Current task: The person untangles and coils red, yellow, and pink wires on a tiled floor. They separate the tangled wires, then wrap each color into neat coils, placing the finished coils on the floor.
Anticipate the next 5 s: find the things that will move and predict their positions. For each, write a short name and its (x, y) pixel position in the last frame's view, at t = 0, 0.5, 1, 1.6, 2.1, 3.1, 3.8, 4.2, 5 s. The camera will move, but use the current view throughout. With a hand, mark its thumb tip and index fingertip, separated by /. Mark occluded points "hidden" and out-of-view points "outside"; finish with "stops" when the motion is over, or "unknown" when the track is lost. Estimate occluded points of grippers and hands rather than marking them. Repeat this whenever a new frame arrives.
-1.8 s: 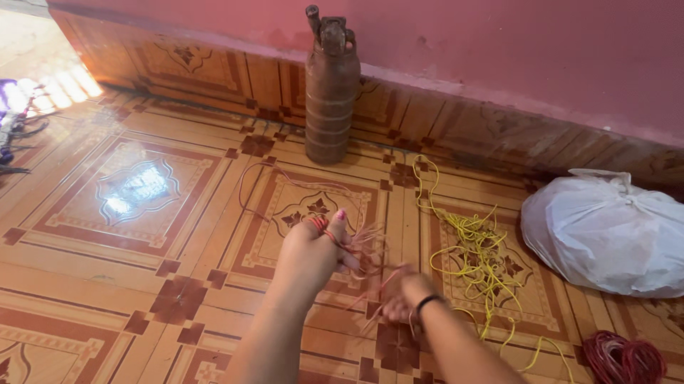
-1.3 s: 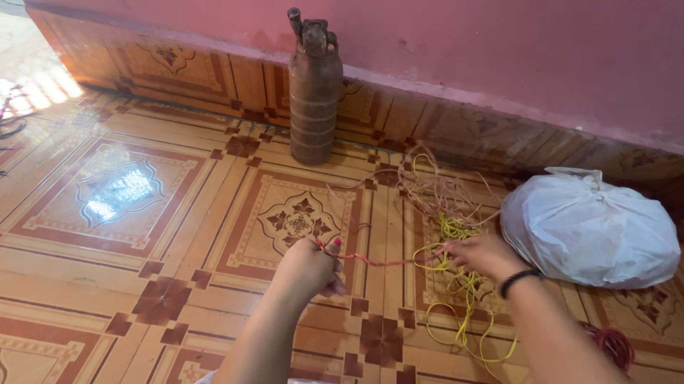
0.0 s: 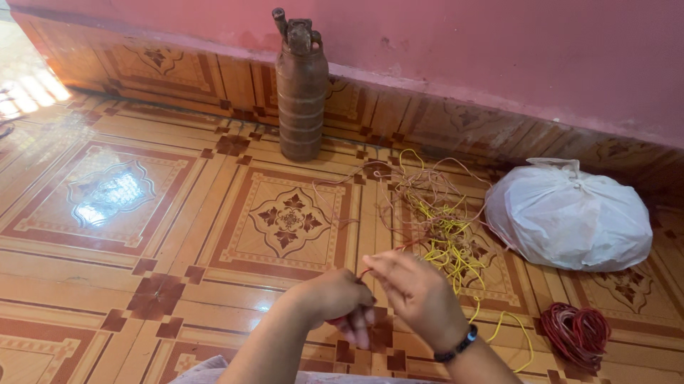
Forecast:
faded red-pink wire: (369, 269) (361, 291) (349, 256) (321, 233) (334, 243) (367, 271) (325, 232) (353, 251) (331, 231)
yellow wire: (449, 245) (449, 245) (449, 245) (449, 245) (449, 245) (449, 245) (449, 245) (449, 245) (400, 255)
left hand: (371, 297)/(369, 317) (377, 285)/(378, 299) (350, 239)/(353, 245) (290, 198)/(325, 207) (377, 247)/(346, 268) (363, 225)/(383, 284) (294, 198)/(329, 192) (376, 290)/(353, 273) (330, 224)/(334, 227)
right hand: (379, 277)/(368, 258) (380, 269)/(379, 276) (366, 283)/(372, 311) (367, 319)/(385, 319) (372, 297)/(387, 295) (387, 266)/(382, 275) (368, 302)/(378, 302) (388, 269)/(384, 261) (394, 282)/(413, 256)

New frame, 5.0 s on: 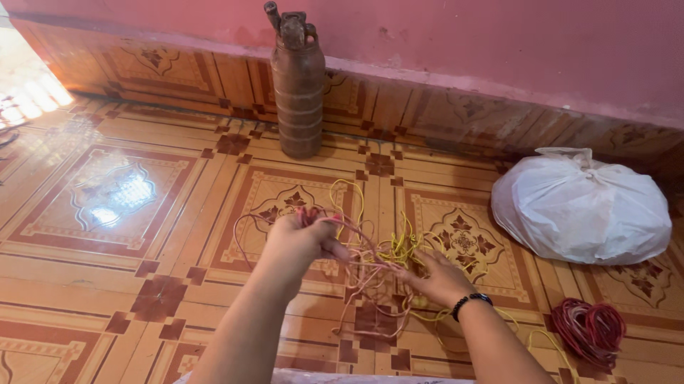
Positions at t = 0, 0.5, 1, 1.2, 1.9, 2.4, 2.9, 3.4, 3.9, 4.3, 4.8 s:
faded red-pink wire: (333, 229) (273, 237) (288, 239) (298, 238) (232, 224) (274, 246) (333, 239) (355, 276) (364, 279) (323, 227) (310, 230)
yellow wire: (404, 252) (447, 239) (512, 214) (500, 222) stops
left hand: (332, 222)/(336, 225) (263, 201)/(267, 200) (260, 206)/(266, 204) (276, 203)/(284, 205) (190, 188)/(210, 191) (264, 209)/(275, 214) (316, 238)/(322, 236) (369, 285)/(366, 294) (378, 255)/(371, 291) (288, 188)/(323, 198) (304, 198)/(313, 201)
right hand: (401, 278)/(419, 252) (464, 245)/(479, 256) (518, 204)/(533, 196) (408, 236)/(412, 201) (459, 231)/(463, 235) (559, 145)/(586, 146) (406, 267)/(410, 230) (404, 240)/(401, 232) (380, 260)/(377, 246) (387, 285)/(383, 282) (403, 284)/(386, 273)

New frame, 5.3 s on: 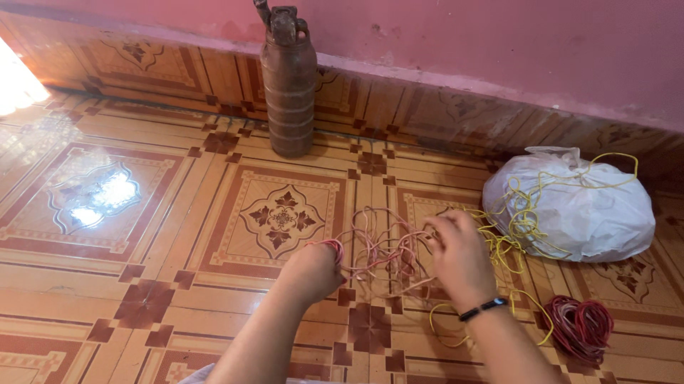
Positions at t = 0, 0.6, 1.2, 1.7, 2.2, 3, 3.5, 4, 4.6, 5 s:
faded red-pink wire: (358, 254) (315, 249) (317, 244) (355, 250) (371, 269) (369, 283) (382, 284) (312, 206) (306, 212) (364, 247)
left hand: (342, 282)/(330, 270) (311, 263)/(304, 256) (320, 257)/(311, 256) (359, 266)/(350, 265) (355, 291)/(359, 288) (370, 302)/(355, 296) (396, 273)/(393, 302) (280, 175)/(319, 169) (336, 207)/(317, 202) (392, 284)/(363, 266)
right hand: (432, 243)/(427, 227) (552, 239)/(551, 237) (539, 244)/(556, 239) (412, 249)/(415, 238) (418, 236)/(417, 237) (440, 235)/(444, 238) (417, 234)/(420, 237) (388, 304)/(403, 298) (414, 297)/(415, 289) (438, 269)/(445, 264)

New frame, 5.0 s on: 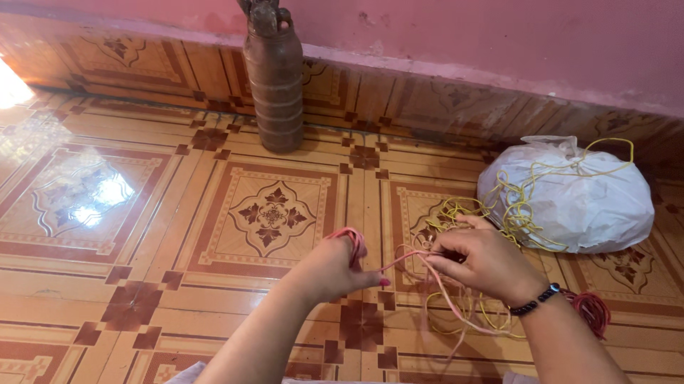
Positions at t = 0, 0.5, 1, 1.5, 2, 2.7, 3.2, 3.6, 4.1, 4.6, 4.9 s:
faded red-pink wire: (356, 243) (378, 272) (370, 272) (326, 236) (338, 236) (317, 224) (299, 218) (233, 198) (198, 209) (268, 260) (299, 270)
left hand: (385, 280)/(355, 262) (380, 300)/(362, 307) (370, 279)/(365, 289) (335, 259)/(333, 264) (353, 260)/(347, 269) (332, 247)/(321, 257) (310, 240)/(295, 250) (257, 211)/(251, 220) (216, 221)/(212, 229) (283, 250)/(284, 258) (313, 261)/(313, 273)
right hand: (431, 263)/(438, 259) (426, 261)/(438, 251) (426, 285)/(430, 290) (482, 229)/(477, 237) (493, 201)/(482, 210) (492, 216)/(487, 226) (516, 210)/(514, 219) (590, 218)/(586, 228) (637, 199)/(637, 210) (521, 190)/(540, 179) (361, 256)/(362, 215)

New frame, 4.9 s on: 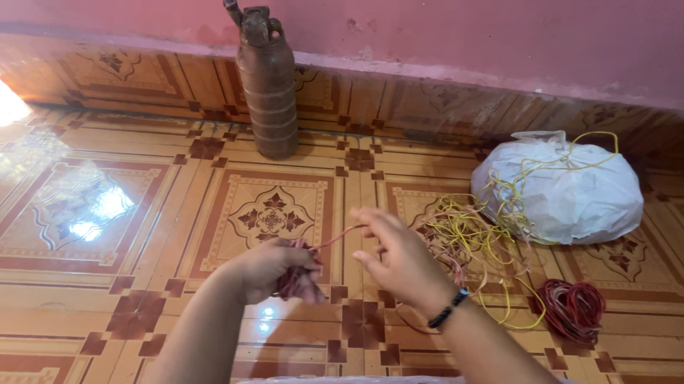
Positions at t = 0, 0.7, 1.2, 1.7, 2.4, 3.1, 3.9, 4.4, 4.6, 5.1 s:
faded red-pink wire: (299, 269) (342, 285) (321, 221) (299, 209) (378, 273) (342, 275) (299, 206) (305, 201) (341, 223) (350, 234)
left hand: (313, 260)/(313, 271) (345, 264)/(350, 295) (293, 182)/(329, 191) (262, 182)/(317, 183) (400, 268)/(394, 291) (351, 264)/(362, 284) (251, 171)/(315, 168) (324, 194)/(324, 178) (368, 277)/(349, 234) (350, 261)/(340, 254)
right hand: (359, 253)/(358, 213) (360, 251)/(353, 242) (370, 262)/(373, 256) (389, 269)/(387, 263) (399, 249)/(416, 233) (387, 228)/(375, 231) (348, 283)/(347, 275) (382, 271)/(369, 260) (391, 267)/(383, 260) (389, 251)/(389, 244)

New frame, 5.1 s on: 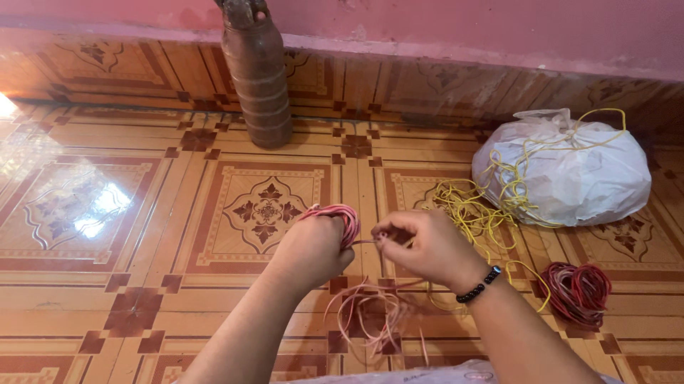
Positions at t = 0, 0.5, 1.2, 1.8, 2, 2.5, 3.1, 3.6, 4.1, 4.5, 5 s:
faded red-pink wire: (342, 222) (299, 213) (309, 227) (343, 255) (352, 270) (344, 241) (292, 189) (324, 230) (316, 246) (339, 273) (305, 227)
left hand: (343, 250)/(333, 243) (299, 238)/(288, 238) (318, 252)/(315, 255) (355, 282)/(351, 289) (362, 288)/(366, 297) (331, 205)/(358, 244) (263, 162)/(297, 151) (345, 255)/(330, 253) (325, 270)/(323, 274) (348, 273)/(351, 290) (288, 196)/(317, 225)
right hand: (382, 239)/(381, 231) (518, 167)/(509, 174) (457, 192)/(461, 173) (373, 225)/(377, 222) (374, 218)/(378, 217) (362, 236)/(359, 251) (357, 259)/(370, 259) (356, 250)/(367, 247) (365, 227)/(381, 233) (375, 206)/(385, 216) (346, 241)/(347, 238)

